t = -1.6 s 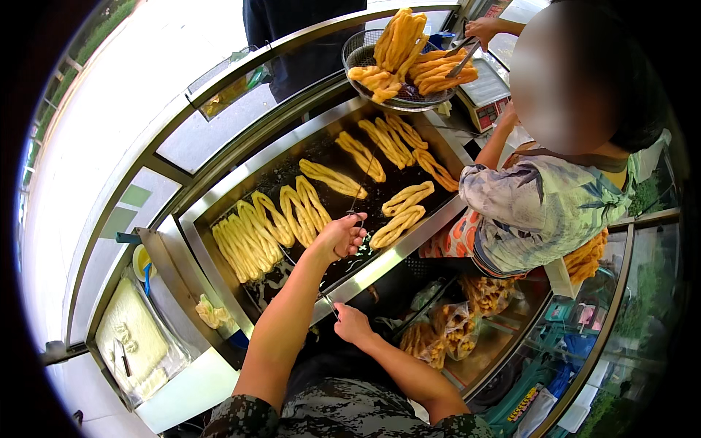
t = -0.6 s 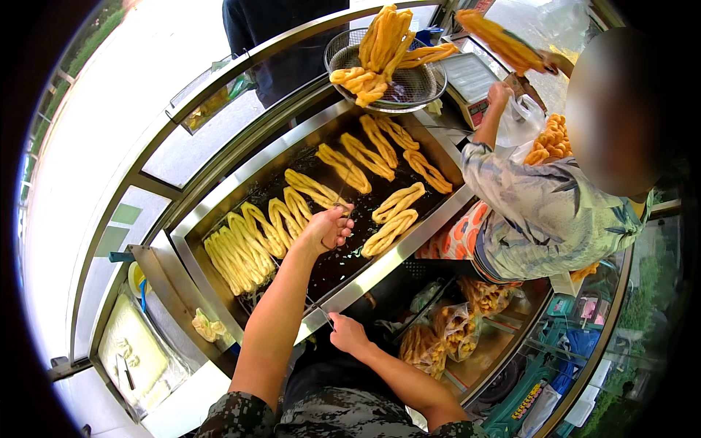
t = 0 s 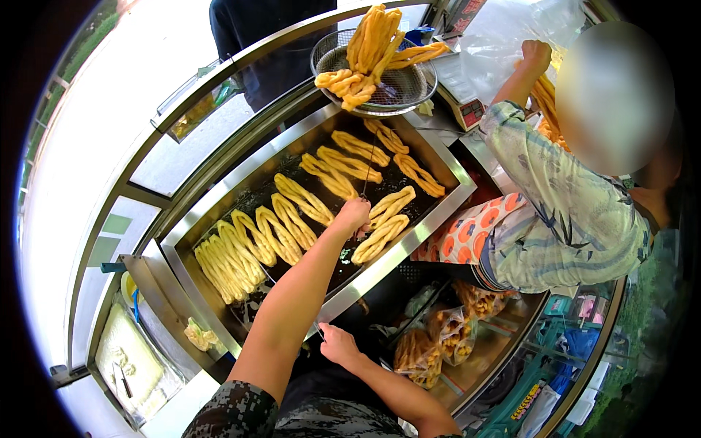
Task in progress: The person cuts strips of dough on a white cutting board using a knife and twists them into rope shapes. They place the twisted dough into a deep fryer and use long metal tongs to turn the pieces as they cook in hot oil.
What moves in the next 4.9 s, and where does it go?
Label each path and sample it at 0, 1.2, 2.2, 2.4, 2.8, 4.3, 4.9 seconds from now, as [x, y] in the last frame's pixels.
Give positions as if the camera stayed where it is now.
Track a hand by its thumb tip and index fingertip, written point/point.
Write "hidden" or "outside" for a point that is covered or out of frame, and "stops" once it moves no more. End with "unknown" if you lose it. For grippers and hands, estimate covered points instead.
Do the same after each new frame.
long thin metal rod: [368, 170] [414, 207] [331, 273] [327, 274] [287, 292] [313, 281] [386, 238]
long thin metal rod: [274, 284] [286, 297] [282, 291] [284, 291] [287, 298] [369, 320] [380, 299]
golden fried dough stick: [386, 136] [371, 147] stops
left hand: [370, 202]/[371, 210] [419, 244]/[426, 245] [302, 313]/[301, 302] [299, 316]/[301, 307] [275, 327]/[276, 319] [303, 318]/[307, 310] [367, 275]/[366, 280]
right hand: [328, 339]/[322, 326] [316, 343]/[316, 332] [326, 341]/[321, 330] [327, 341]/[321, 330] [326, 341]/[321, 328] [390, 378]/[388, 363] [387, 367]/[389, 353]

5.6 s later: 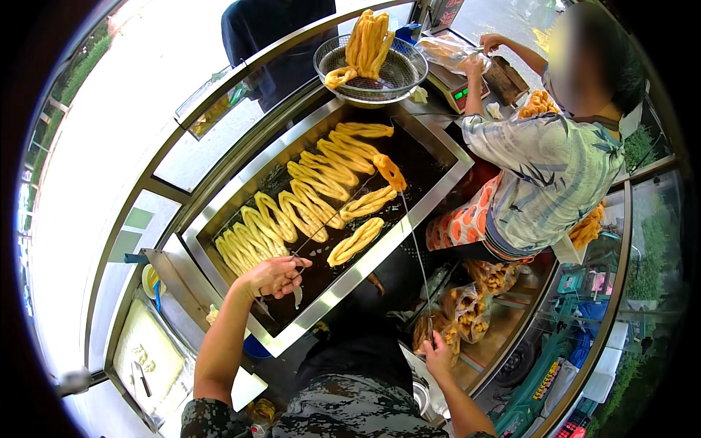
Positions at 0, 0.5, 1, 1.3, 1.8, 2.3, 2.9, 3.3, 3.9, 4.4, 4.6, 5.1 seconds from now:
long thin metal rod: [334, 216] [330, 237] [315, 197] [344, 165] [354, 173] [334, 188] [314, 203] [315, 240] [320, 228] [358, 205] [352, 204] [341, 204]
long thin metal rod: [417, 250] [414, 245] [404, 223] [408, 227] [411, 227] [408, 232] [402, 240] [404, 241] [400, 220] stops
deep golden fried dough stick: [390, 172] [398, 194] [395, 198] [400, 203] [403, 203] [399, 203] [390, 207] [387, 202] [395, 213] stops
golden fried dough stick: [365, 129] [365, 129] [365, 129] [365, 129] [398, 135] [390, 144] [380, 156] [387, 185] [391, 194] stops
twisted dough stick: [355, 146] [355, 146] [355, 146] [355, 146] [355, 146] [355, 146] [355, 146] [355, 146] [355, 146] [355, 146] [370, 150] [371, 151]
left hand: [295, 263]/[308, 266] [286, 282]/[295, 281] [308, 237]/[312, 232] [343, 192]/[344, 198] [336, 196]/[345, 200] [295, 229]/[306, 233] [264, 255]/[278, 254] [257, 301]/[272, 296] [307, 285]/[313, 281] [351, 243]/[352, 247] [341, 242]/[350, 244] [340, 230]/[350, 231]
right hand: [426, 340]/[430, 330] [428, 318]/[433, 308] [407, 303]/[410, 295] [408, 311]/[412, 303] [409, 310]/[412, 301] [412, 311]/[418, 301] [414, 313]/[419, 304] [408, 307]/[412, 297] stops

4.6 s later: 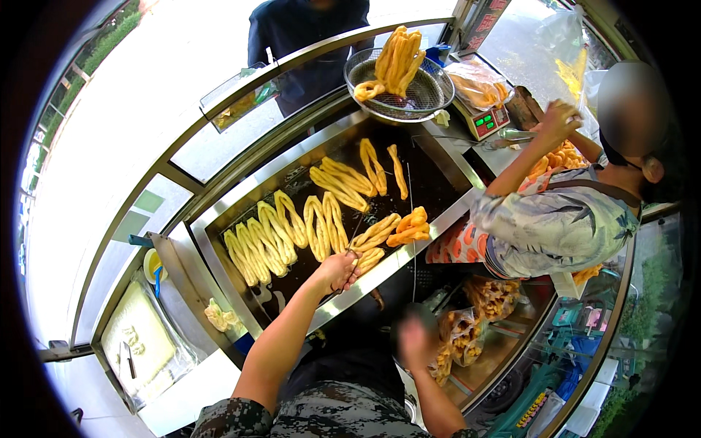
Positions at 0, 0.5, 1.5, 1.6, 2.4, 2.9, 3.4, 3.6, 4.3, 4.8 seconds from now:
long thin metal rod: [367, 219] [357, 218] [317, 243] [315, 250] [318, 300] [310, 296] [304, 273] [307, 279] [293, 283] [280, 275]
long thin metal rod: [415, 243] [414, 242] [403, 245] [403, 246] [418, 238] [418, 238] [415, 236] [417, 236] [405, 236] [399, 238]
deep golden fried dough stick: [410, 235] [409, 233] [396, 233] [396, 233] [413, 219] [414, 221] [410, 221] [411, 221] [397, 221] [391, 221]
golden fried dough stick: [413, 220] [411, 218] [399, 217] [399, 217] [413, 202] [415, 204] [411, 204] [412, 204] [397, 203] [389, 204]
twisted dough stick: [398, 172] [399, 174] [407, 185] stops
twisted dough stick: [368, 261] [368, 261] [368, 261] [368, 261] [368, 261] [350, 271] stops
left hand: [352, 256]/[360, 258] [352, 243]/[362, 246] [320, 284]/[324, 282] [318, 290]/[322, 290] [304, 328]/[304, 319] [288, 323]/[291, 314] [287, 322]/[288, 317] [293, 330]/[292, 326] [286, 332]/[285, 324] [282, 322]/[286, 318]

